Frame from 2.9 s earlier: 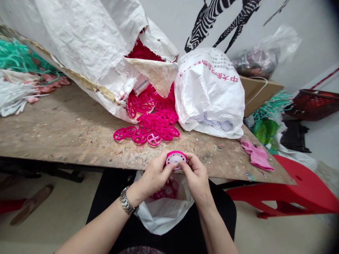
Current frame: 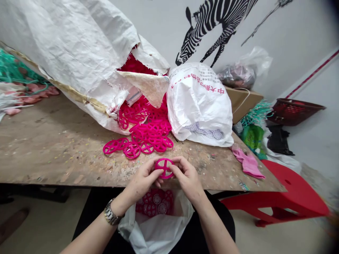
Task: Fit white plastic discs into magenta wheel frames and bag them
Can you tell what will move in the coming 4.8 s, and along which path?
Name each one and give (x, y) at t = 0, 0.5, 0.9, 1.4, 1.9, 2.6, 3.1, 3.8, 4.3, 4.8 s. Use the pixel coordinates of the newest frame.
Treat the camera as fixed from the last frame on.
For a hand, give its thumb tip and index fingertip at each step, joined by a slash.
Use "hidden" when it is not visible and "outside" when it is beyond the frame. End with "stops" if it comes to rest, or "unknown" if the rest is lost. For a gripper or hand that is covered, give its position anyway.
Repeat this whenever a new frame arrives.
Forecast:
magenta wheel frame: (165, 168) (162, 165) (161, 164) (160, 162) (160, 162) (164, 167) (167, 175) (166, 172) (168, 176) (170, 186)
white plastic disc: hidden hidden hidden (197, 128) (174, 163) (165, 170) (168, 180) (166, 175) (168, 180) (170, 190)
left hand: (164, 169)/(165, 159) (162, 163)/(162, 159) (161, 160)/(160, 158) (159, 161)/(159, 155) (161, 163)/(160, 154) (164, 172)/(166, 163) (167, 177)/(169, 177) (167, 179)/(166, 162) (167, 181)/(171, 167) (169, 189)/(173, 175)
right hand: (170, 164)/(168, 164) (195, 130)/(192, 128) (187, 127)/(189, 123) (199, 130)/(197, 130) (179, 160)/(182, 164) (171, 169)/(168, 164) (173, 174)/(170, 176) (171, 176)/(169, 168) (171, 174)/(169, 173) (173, 183)/(170, 187)

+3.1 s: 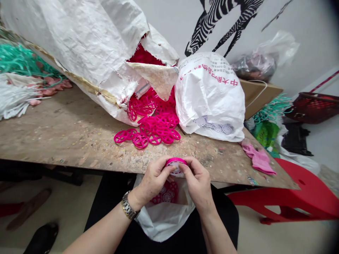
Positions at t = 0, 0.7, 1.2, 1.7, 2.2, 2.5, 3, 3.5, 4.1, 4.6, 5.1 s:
magenta wheel frame: (176, 163) (174, 160) (176, 164) (178, 173) hidden hidden hidden hidden hidden hidden hidden
white plastic disc: (176, 168) (174, 164) (176, 168) (178, 178) hidden hidden hidden hidden hidden hidden hidden
magenta wheel frame: (140, 140) (140, 140) (140, 140) (140, 140) (142, 142) (144, 143) (175, 162) (171, 153) (171, 152) (172, 153) (175, 159)
white plastic disc: hidden hidden hidden hidden hidden hidden hidden hidden (207, 124) (189, 148) (200, 153)
left hand: (175, 166)/(177, 166) (175, 167)/(175, 152) (175, 169)/(179, 158) (177, 176)/(181, 164) (147, 147)/(145, 134) (148, 147)/(147, 133) (177, 172)/(178, 147) (173, 155)/(170, 144) (172, 152)/(169, 145) (173, 153)/(173, 151) (170, 159)/(174, 158)
right hand: (181, 163)/(178, 165) (179, 165)/(178, 158) (179, 163)/(177, 162) (181, 172)/(178, 175) (179, 194)/(174, 189) (175, 192)/(168, 186) (179, 155)/(178, 154) (204, 131)/(203, 132) (204, 122)/(205, 122) (199, 152)/(195, 148) (202, 157)/(201, 158)

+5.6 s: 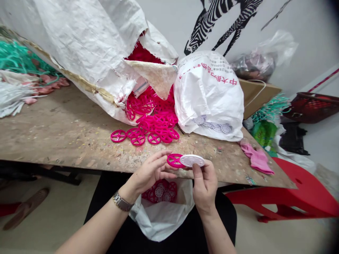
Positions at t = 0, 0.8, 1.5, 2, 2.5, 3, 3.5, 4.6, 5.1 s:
white plastic disc: (192, 161) (176, 167) (178, 168) (178, 171) (175, 168) (176, 168) (177, 168) hidden hidden
magenta wheel frame: (154, 139) (154, 139) (154, 139) (154, 139) (154, 139) (154, 139) (154, 139) (157, 148) (172, 159)
left hand: (170, 158)/(173, 153) (173, 162)/(176, 157) (175, 166)/(181, 159) (179, 169)/(178, 173) (178, 168)/(176, 168) (176, 168)/(177, 164) (177, 172)/(178, 160) (155, 152)/(155, 154) (166, 155)/(168, 153)
right hand: (195, 165)/(192, 163) (190, 173)/(178, 167) (182, 165)/(180, 162) (183, 167)/(180, 168) (180, 167)/(178, 167) (181, 166)/(178, 165) (180, 171)/(180, 161) (183, 180)/(178, 170) (180, 163)/(173, 161)

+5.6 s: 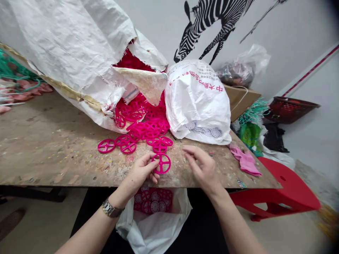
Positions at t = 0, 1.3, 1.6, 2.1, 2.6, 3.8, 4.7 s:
magenta wheel frame: (162, 164) (160, 162) (161, 168) (160, 169) (167, 173) (170, 178) hidden
white plastic disc: hidden (199, 135) (170, 164) (162, 170) (168, 178) (169, 182) hidden
left hand: (161, 160)/(160, 158) (160, 159)/(159, 156) (162, 163)/(164, 162) (163, 169)/(165, 163) (167, 177)/(172, 170) (169, 184)/(174, 168) (149, 148)/(153, 145)
right hand: (187, 154)/(181, 148) (197, 136)/(195, 134) (182, 170)/(175, 169) (175, 181)/(164, 178) (173, 174)/(172, 173) (172, 176)/(169, 175) (169, 208)/(166, 202)

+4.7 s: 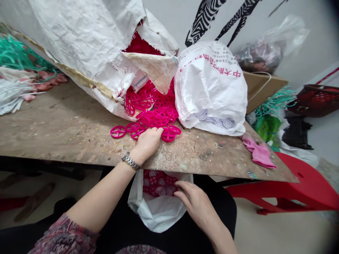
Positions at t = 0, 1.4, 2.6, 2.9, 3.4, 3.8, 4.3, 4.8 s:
magenta wheel frame: hidden (171, 151) (167, 148) (167, 147) (171, 152) (176, 156) (175, 156) (177, 158)
white plastic disc: hidden hidden (209, 117) (197, 135) (175, 154) (176, 162) (175, 160) (177, 163)
left hand: (158, 135)/(162, 133) (165, 144)/(171, 152) (169, 143)/(168, 143) (169, 145)/(169, 142) (175, 155)/(178, 150) (175, 160)/(179, 161) (176, 163)/(178, 152) (176, 165)/(179, 152)
right hand: (176, 190)/(174, 186) (181, 158)/(173, 154) (208, 117)/(206, 117) (202, 133)/(203, 133) (180, 152)/(182, 155) (179, 158)/(177, 160) (179, 157)/(176, 156) (177, 160)/(176, 159)

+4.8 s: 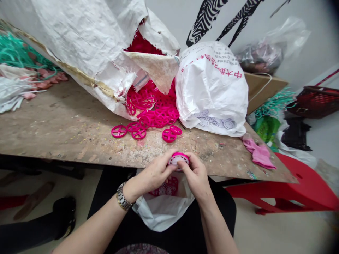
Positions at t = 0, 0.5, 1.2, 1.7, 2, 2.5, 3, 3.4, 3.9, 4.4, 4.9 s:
magenta wheel frame: (179, 158) (177, 182) hidden hidden hidden hidden hidden hidden hidden hidden hidden
white plastic disc: (179, 162) (177, 186) hidden hidden hidden hidden hidden hidden hidden hidden hidden
magenta wheel frame: (169, 135) (169, 135) (169, 136) (174, 150) (170, 147) (168, 146) (171, 150) (173, 155) (178, 154) (181, 157) (178, 155)
white plastic disc: hidden hidden hidden hidden hidden (213, 122) (181, 150) (175, 155) (179, 160) (180, 163) (178, 159)
left hand: (177, 165)/(181, 151) (177, 155)/(177, 145) (172, 141)/(170, 137) (173, 147)/(177, 146) (171, 143)/(172, 142) (171, 142)/(170, 140) (173, 144)/(173, 147) (177, 155)/(179, 152) (179, 159)/(184, 157) (181, 160)/(182, 164) (178, 160)/(180, 156)
right hand: (179, 160)/(178, 159) (177, 180)/(176, 185) (186, 166)/(182, 157) (181, 146)/(176, 146) (204, 120)/(206, 123) (209, 121)/(210, 123) (193, 156)/(186, 155) (187, 163)/(177, 160) (183, 156)/(179, 154) (183, 156)/(180, 158) (183, 160)/(180, 154)

